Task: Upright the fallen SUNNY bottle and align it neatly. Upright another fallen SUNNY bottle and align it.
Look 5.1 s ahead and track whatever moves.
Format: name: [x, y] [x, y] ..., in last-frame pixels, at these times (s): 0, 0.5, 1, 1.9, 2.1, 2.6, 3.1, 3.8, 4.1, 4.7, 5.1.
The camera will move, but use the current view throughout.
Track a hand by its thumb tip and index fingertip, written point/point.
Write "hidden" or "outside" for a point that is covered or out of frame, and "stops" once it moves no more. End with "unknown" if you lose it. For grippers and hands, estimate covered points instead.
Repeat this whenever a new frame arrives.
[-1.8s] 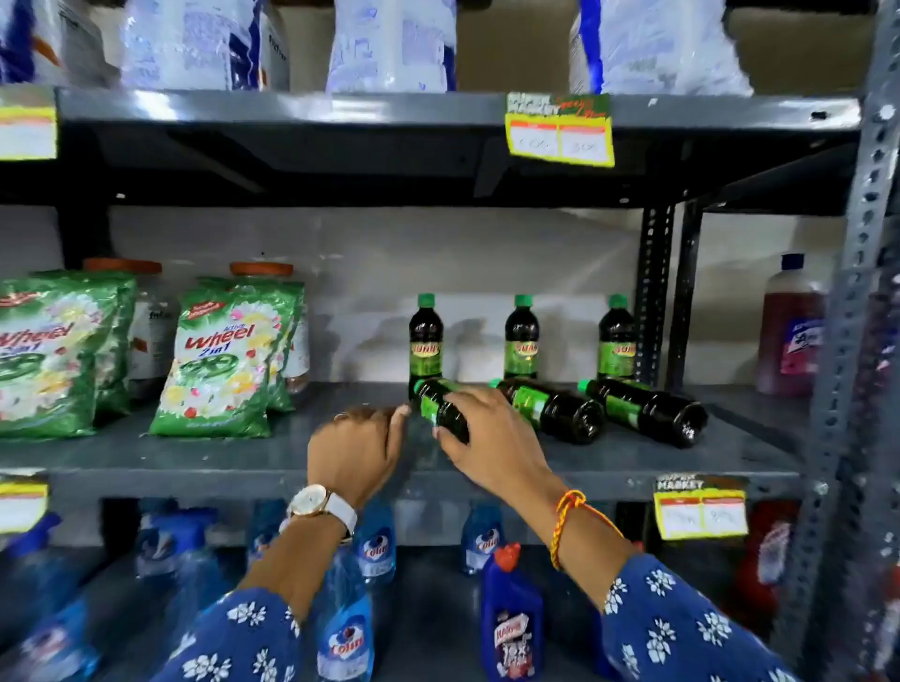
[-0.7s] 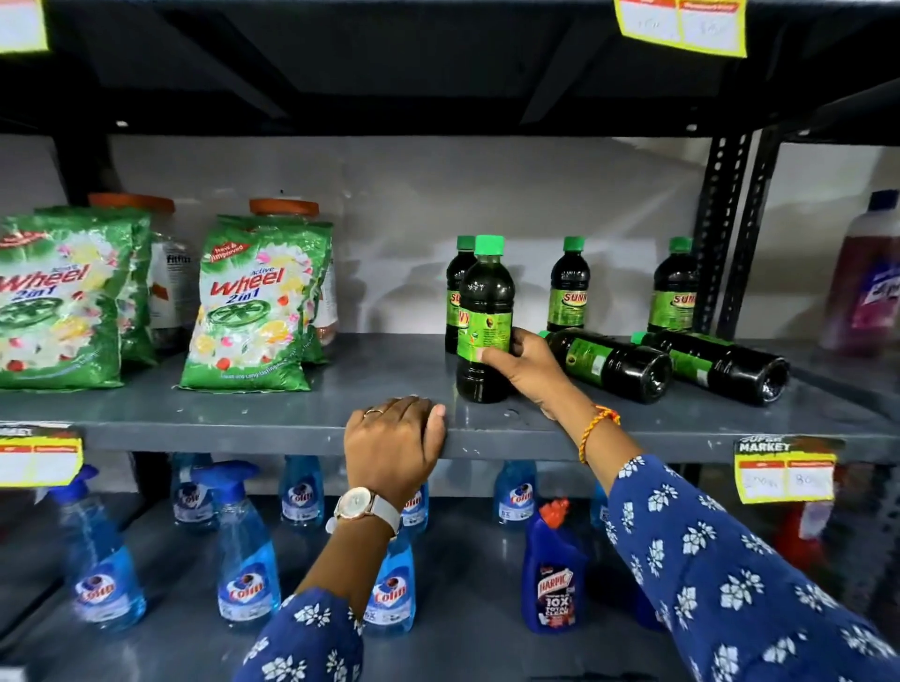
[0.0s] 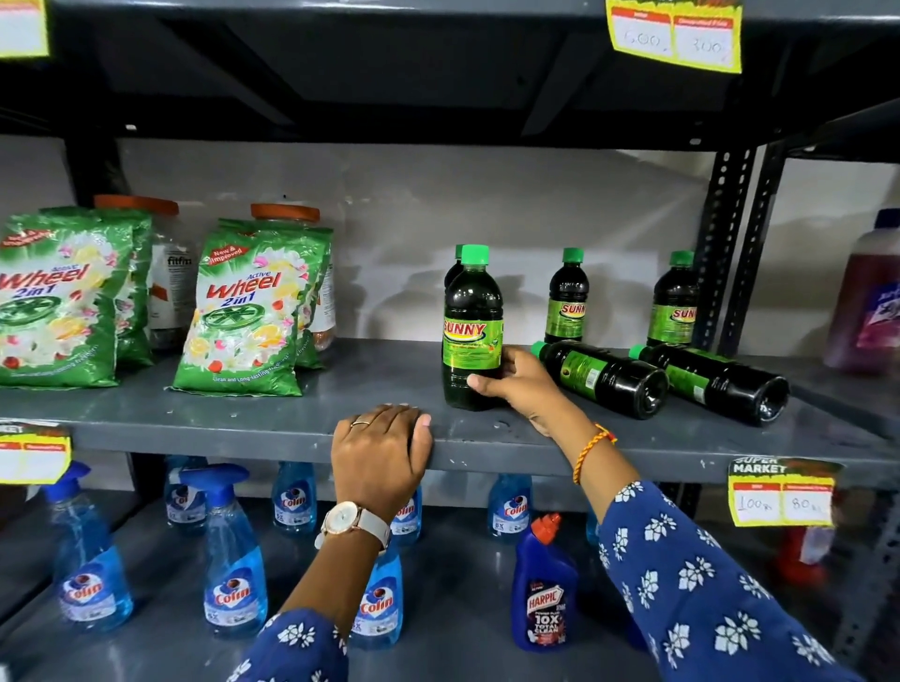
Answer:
dark SUNNY bottle with green cap: [602, 377] [602, 377] [602, 377] [598, 377] [586, 367] [617, 331] [601, 334] [600, 331] [601, 333] [630, 351] [635, 351]
left hand: [421, 415]/[413, 424] [420, 415]/[415, 425] [420, 416]/[413, 428] [598, 420]/[565, 440] [596, 419]/[568, 434] [598, 416]/[571, 430] [598, 417]/[572, 431] [596, 418]/[571, 432] [597, 417]/[570, 432] [586, 418]/[566, 438] [665, 442]/[642, 409]
right hand: [466, 385]/[471, 360] [457, 392]/[473, 358] [464, 416]/[473, 376] [587, 362]/[607, 341] [578, 378]/[595, 352] [615, 344]/[624, 329] [575, 372]/[601, 349] [602, 380]/[601, 359] [602, 378]/[601, 358] [630, 405]/[627, 379] [689, 359]/[694, 333]

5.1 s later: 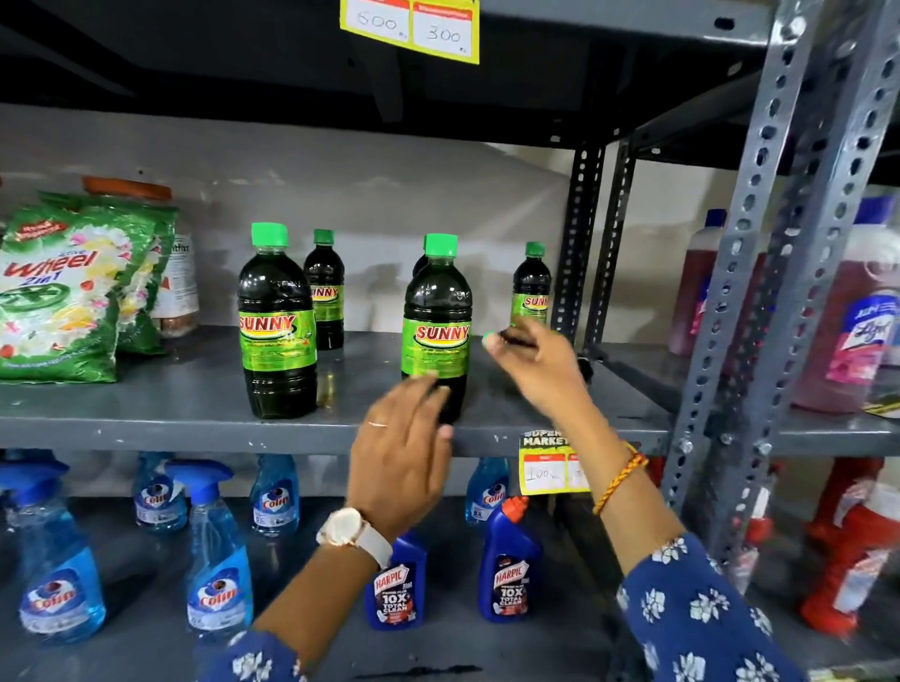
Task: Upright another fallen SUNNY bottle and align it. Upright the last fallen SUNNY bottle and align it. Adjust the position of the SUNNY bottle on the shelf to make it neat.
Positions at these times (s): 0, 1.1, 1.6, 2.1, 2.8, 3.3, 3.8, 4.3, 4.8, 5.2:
dark SUNNY bottle with green cap: [562, 361] [556, 323] [559, 322] [551, 321] [561, 329] [573, 335] stops
left hand: [442, 417]/[436, 387] [530, 401]/[516, 426] [531, 401]/[518, 427] [531, 401]/[519, 424] [533, 402]/[519, 427] [531, 403]/[519, 427] [535, 399]/[525, 379] [322, 377]/[211, 347] [322, 385]/[255, 384] [320, 382]/[256, 386]
right hand: [481, 340]/[503, 316] [553, 346]/[556, 330] [539, 367]/[561, 339] [550, 372]/[564, 347] [557, 383]/[560, 358] [571, 391]/[570, 364] [575, 396]/[574, 365] [383, 412]/[442, 355] [392, 407]/[455, 364] [392, 408]/[455, 365]

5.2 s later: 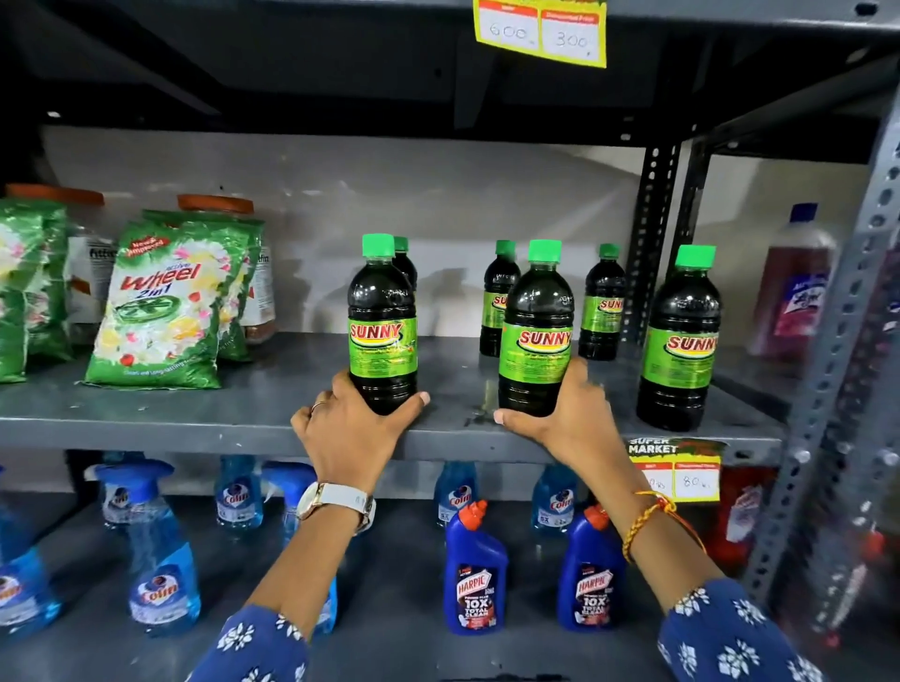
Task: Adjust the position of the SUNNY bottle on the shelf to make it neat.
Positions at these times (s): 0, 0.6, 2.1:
left hand: [422, 389]/[356, 392] [571, 386]/[478, 336] [575, 409]/[491, 368]
right hand: [495, 414]/[551, 371] [663, 364]/[749, 317] [659, 417]/[677, 360]

